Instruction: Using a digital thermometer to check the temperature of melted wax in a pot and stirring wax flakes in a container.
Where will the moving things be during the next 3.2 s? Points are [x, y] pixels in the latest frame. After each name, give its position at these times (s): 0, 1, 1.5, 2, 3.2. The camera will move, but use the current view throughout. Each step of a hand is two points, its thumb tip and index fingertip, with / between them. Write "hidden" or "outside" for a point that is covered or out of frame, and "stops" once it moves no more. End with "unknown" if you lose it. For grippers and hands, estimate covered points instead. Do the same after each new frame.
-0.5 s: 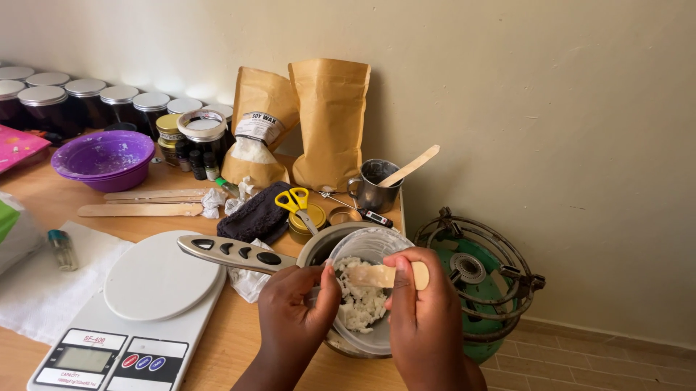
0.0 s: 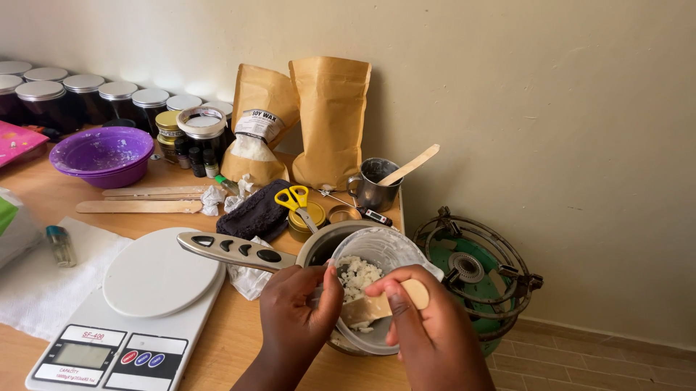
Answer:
clear plastic measuring jug with wax flakes: [375, 285] [372, 281] [374, 281] [374, 284] [362, 274]
wooden stirring stick: [383, 304] [409, 275] [419, 282] [386, 292] [413, 276]
left hand: [331, 269]/[328, 300] [323, 263]/[314, 304] [323, 263]/[318, 302] [329, 266]/[318, 305] [302, 256]/[304, 300]
right hand: [393, 283]/[372, 297] [417, 273]/[411, 282] [428, 270]/[426, 277] [393, 289]/[390, 295] [474, 272]/[464, 244]

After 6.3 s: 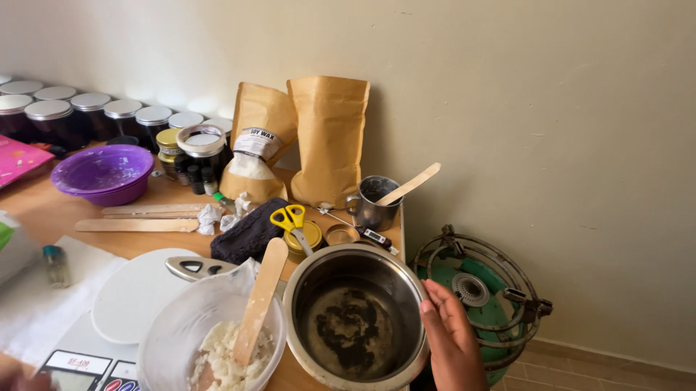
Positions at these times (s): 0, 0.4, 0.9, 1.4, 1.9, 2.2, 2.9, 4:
clear lighter with blue top: [55, 266] [51, 270] [62, 225] [61, 223] [162, 152] [378, 202] [498, 311] [464, 301]
left hand: [24, 338]/[40, 335] [72, 281]/[38, 296] [62, 245]/[60, 247] [68, 238]/[59, 240] [168, 194]/[159, 182] [377, 247]/[366, 230] [511, 330]/[502, 321] [477, 317]/[468, 311]
right hand: [427, 301]/[425, 280] [432, 305]/[425, 288] [425, 301]/[422, 286] [425, 306]/[424, 290] [457, 310]/[454, 290] [498, 311]/[489, 293] [510, 316]/[505, 291] [465, 352]/[469, 344]

